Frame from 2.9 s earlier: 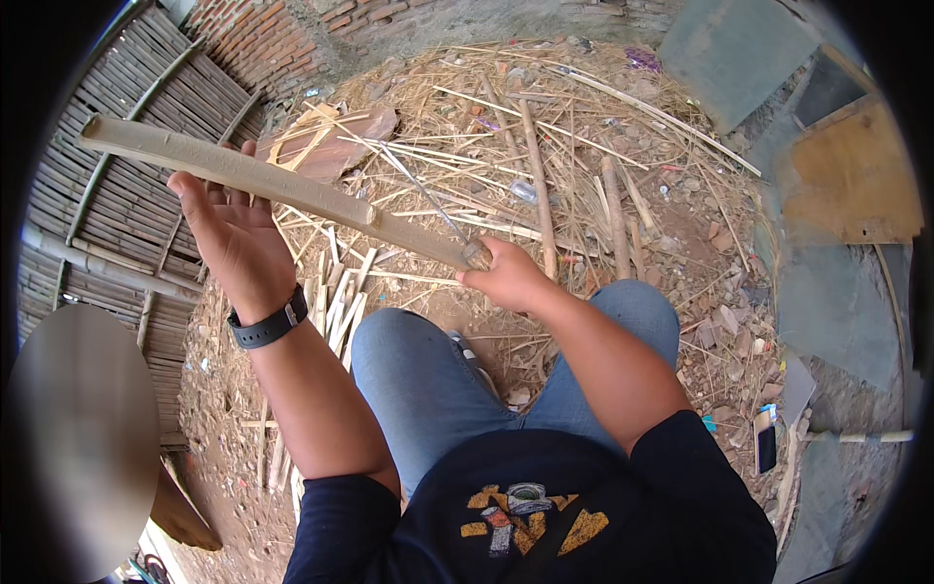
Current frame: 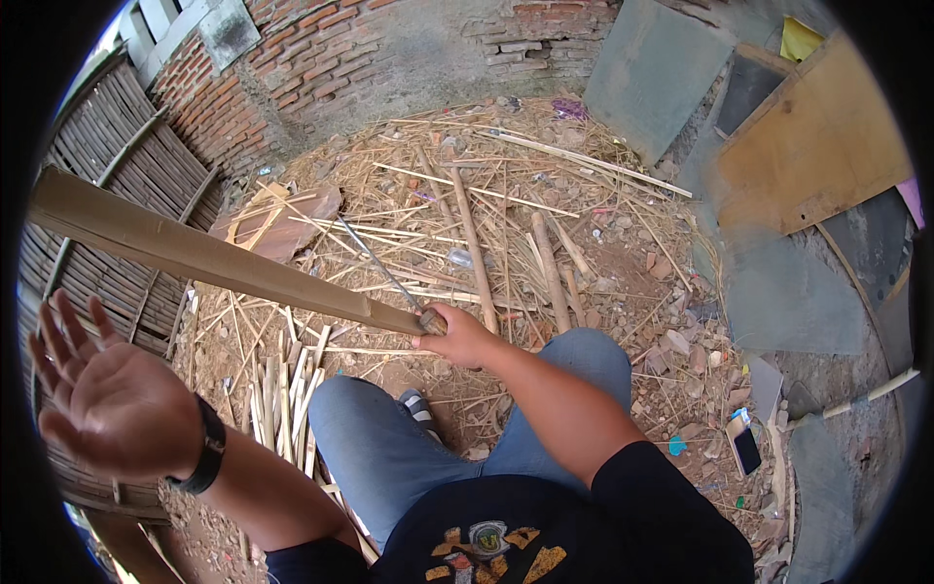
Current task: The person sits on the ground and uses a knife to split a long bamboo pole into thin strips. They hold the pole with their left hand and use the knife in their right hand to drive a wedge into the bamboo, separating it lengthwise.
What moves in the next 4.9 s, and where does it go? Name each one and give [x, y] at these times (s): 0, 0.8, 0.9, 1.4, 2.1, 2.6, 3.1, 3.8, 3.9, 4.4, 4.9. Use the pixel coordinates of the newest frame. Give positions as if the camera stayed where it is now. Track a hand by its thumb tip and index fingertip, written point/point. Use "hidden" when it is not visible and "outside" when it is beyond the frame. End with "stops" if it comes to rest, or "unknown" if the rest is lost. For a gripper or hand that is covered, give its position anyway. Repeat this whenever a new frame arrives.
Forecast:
long split bamboo slat: [277, 282] [303, 295] [307, 284] [382, 73] [483, 124] [340, 148] [571, 305] [599, 394] [574, 360] [389, 171] [311, 231]
machete with wooden handle: [387, 274] [430, 264] [434, 249] [453, 262] [481, 281] [420, 250] [448, 294] [448, 302] [449, 292] [431, 289] [412, 286]
right hand: [421, 343]/[431, 316] [451, 329]/[466, 311] [456, 324]/[472, 308] [486, 344]/[499, 322] [499, 341]/[510, 309] [451, 326]/[459, 297] [480, 353]/[489, 327] [475, 371]/[480, 347] [472, 371]/[477, 349] [460, 367]/[465, 346] [435, 346]/[446, 330]

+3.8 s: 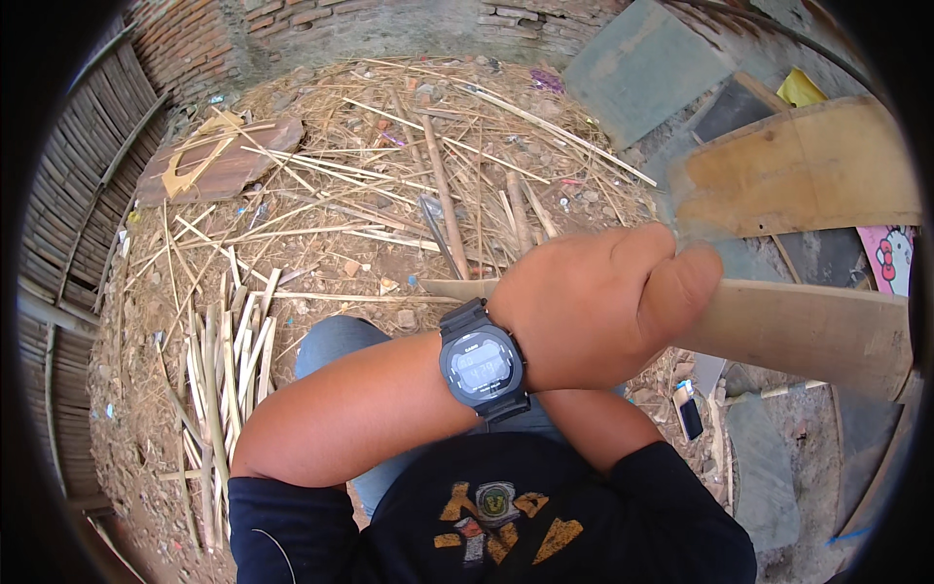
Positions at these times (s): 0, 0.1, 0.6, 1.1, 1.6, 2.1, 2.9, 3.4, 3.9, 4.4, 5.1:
long split bamboo slat: [752, 321] [735, 296] [640, 88] [367, 121] [278, 204] [249, 244] [248, 253] [249, 258] [245, 265] stops
machete with wooden handle: [442, 245] [444, 234] [423, 229] [402, 223] [346, 263] [330, 276] [379, 273] [372, 275] [379, 279] [389, 287] [358, 282]
left hand: [642, 312]/[691, 266] [632, 295]/[676, 240] [567, 165]/[561, 75] outside [134, 135]/[163, 141] [101, 217]/[131, 215] [96, 231]/[127, 222] [96, 229]/[123, 225] [93, 239]/[118, 232] [91, 243]/[117, 236] [91, 244]/[115, 240]
right hand: [469, 321]/[471, 296] [465, 321]/[466, 298] [455, 316]/[455, 294] [427, 292]/[432, 276] [393, 331]/[393, 308] [385, 337]/[382, 314] [408, 328]/[409, 315] [402, 327]/[405, 311] [405, 327]/[410, 312] [409, 331]/[414, 320] [401, 335]/[408, 320]

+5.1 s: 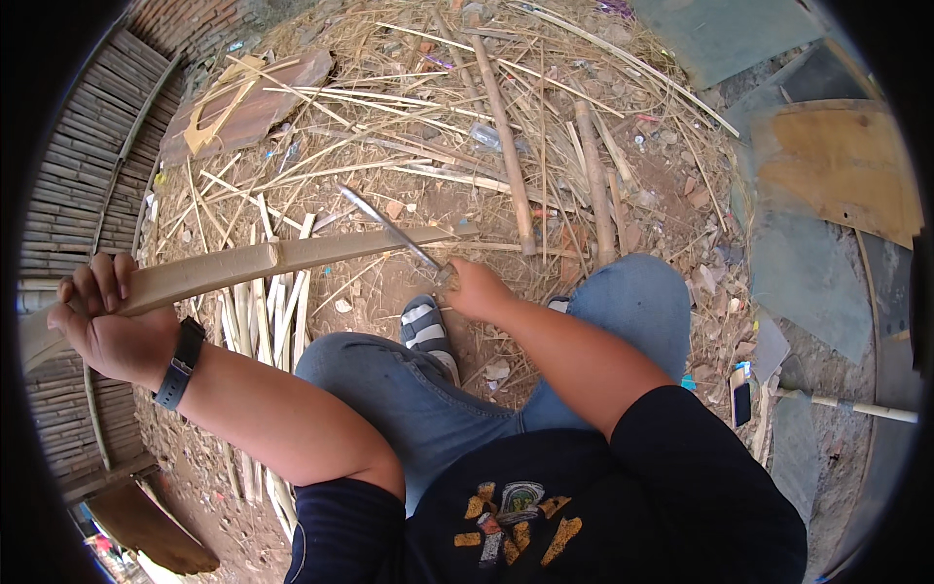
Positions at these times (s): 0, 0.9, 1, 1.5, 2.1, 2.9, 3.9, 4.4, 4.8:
long split bamboo slat: [236, 266] [240, 265] [241, 264] [236, 283] [217, 227] [235, 238] [242, 222] [261, 205] [271, 217]
machete with wooden handle: [397, 234] [386, 231] [433, 229] [372, 203] [345, 158] [462, 95] [467, 69] [351, 160] [349, 194]
right hand: [447, 297]/[456, 276] [443, 293]/[447, 269] [462, 287]/[470, 268] [448, 257]/[450, 234] [467, 210]/[467, 174] [533, 163]/[537, 136] [510, 153]/[523, 125] [418, 248]/[432, 216] [425, 267]/[434, 241]

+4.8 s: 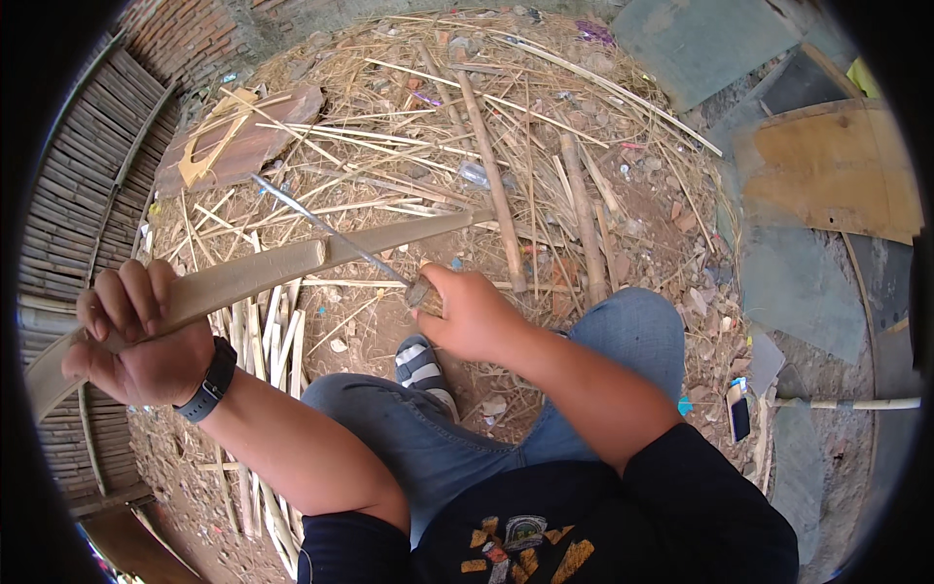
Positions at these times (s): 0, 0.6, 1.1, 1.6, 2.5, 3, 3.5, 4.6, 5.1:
long split bamboo slat: [270, 267] [289, 283] [281, 277] [283, 274] [271, 285] [268, 284] [263, 283] [261, 281] [268, 278]
machete with wooden handle: [343, 239] [319, 249] [333, 243] [372, 231] [321, 254] [354, 242] [347, 235] [371, 233] [337, 252]
left hand: [66, 372]/[107, 337] [57, 360]/[84, 362] [56, 343]/[85, 336] [58, 327]/[88, 326] [64, 349]/[88, 346] [66, 340]/[91, 340] [59, 345]/[95, 327] [68, 425]/[91, 319] [61, 427]/[88, 314]
right hand: [420, 311]/[427, 285] [404, 328]/[404, 296] [408, 318]/[407, 287] [421, 304]/[425, 279] [403, 321]/[407, 299] [403, 319]/[408, 299] [408, 315]/[415, 290] [434, 313]/[435, 280] [421, 325]/[422, 295]

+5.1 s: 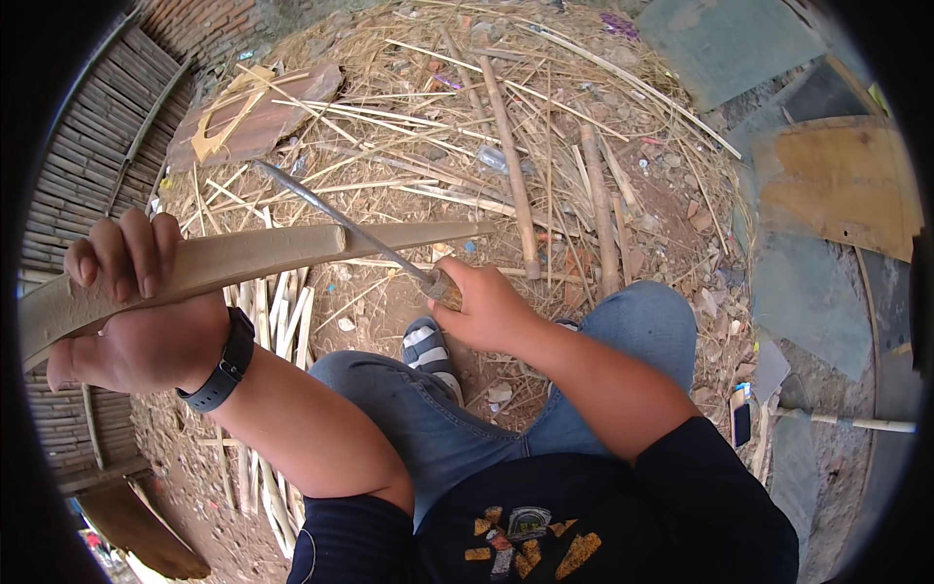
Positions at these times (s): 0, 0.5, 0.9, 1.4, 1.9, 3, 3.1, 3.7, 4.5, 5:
machete with wooden handle: [355, 228] [385, 219] [363, 242] [403, 215] [370, 231] [405, 224] [401, 229] [394, 236] [421, 224] [414, 223]
left hand: [57, 396]/[93, 278] [56, 383]/[94, 262] [55, 373]/[96, 262] [61, 363]/[101, 262] [59, 373]/[99, 260] [60, 370]/[101, 263] [60, 371]/[101, 264] [61, 368]/[101, 275] stops
right hand: [436, 307]/[439, 276] [438, 299]/[445, 271] [448, 312]/[450, 283] [449, 301]/[454, 277] [444, 310]/[445, 275] [454, 300]/[460, 277] [453, 301]/[458, 277] [432, 311]/[444, 286] [444, 304]/[454, 287] [444, 301]/[453, 280]

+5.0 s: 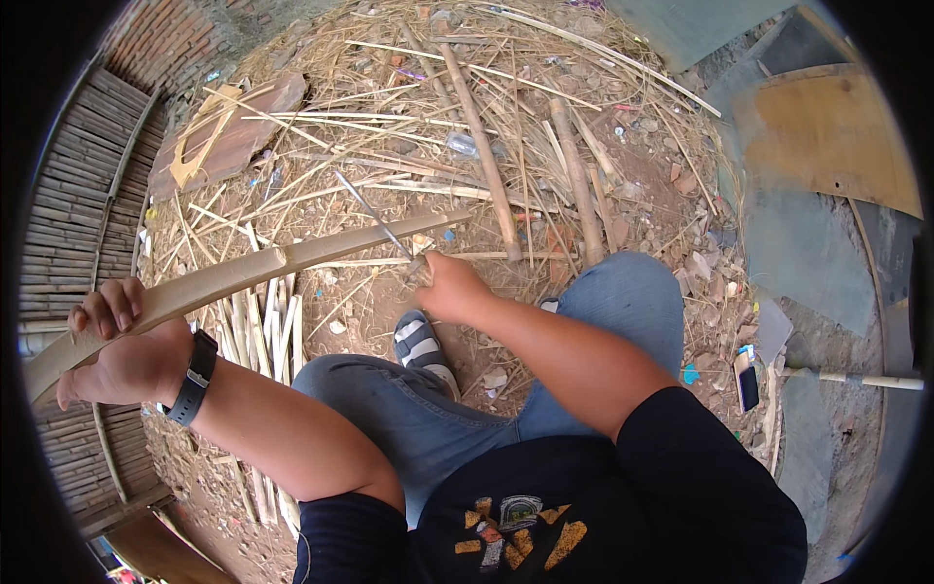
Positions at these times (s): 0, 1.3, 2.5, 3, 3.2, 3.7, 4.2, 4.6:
machete with wooden handle: [379, 220] [309, 243] [323, 232] [344, 220] [401, 215] [374, 228] [315, 232] [295, 251]
left hand: [64, 405]/[88, 320] [61, 416]/[83, 335] [71, 427]/[88, 364] [65, 426]/[84, 350] [68, 417]/[88, 353] [70, 420]/[89, 353] [65, 418]/[86, 347] [62, 421]/[83, 349]
right hand: [417, 294]/[426, 272] [398, 304]/[399, 273] [401, 299]/[406, 270] [409, 293]/[415, 266] [415, 289]/[424, 270] [416, 300]/[424, 276] [391, 306]/[396, 277] [390, 312]/[389, 278]

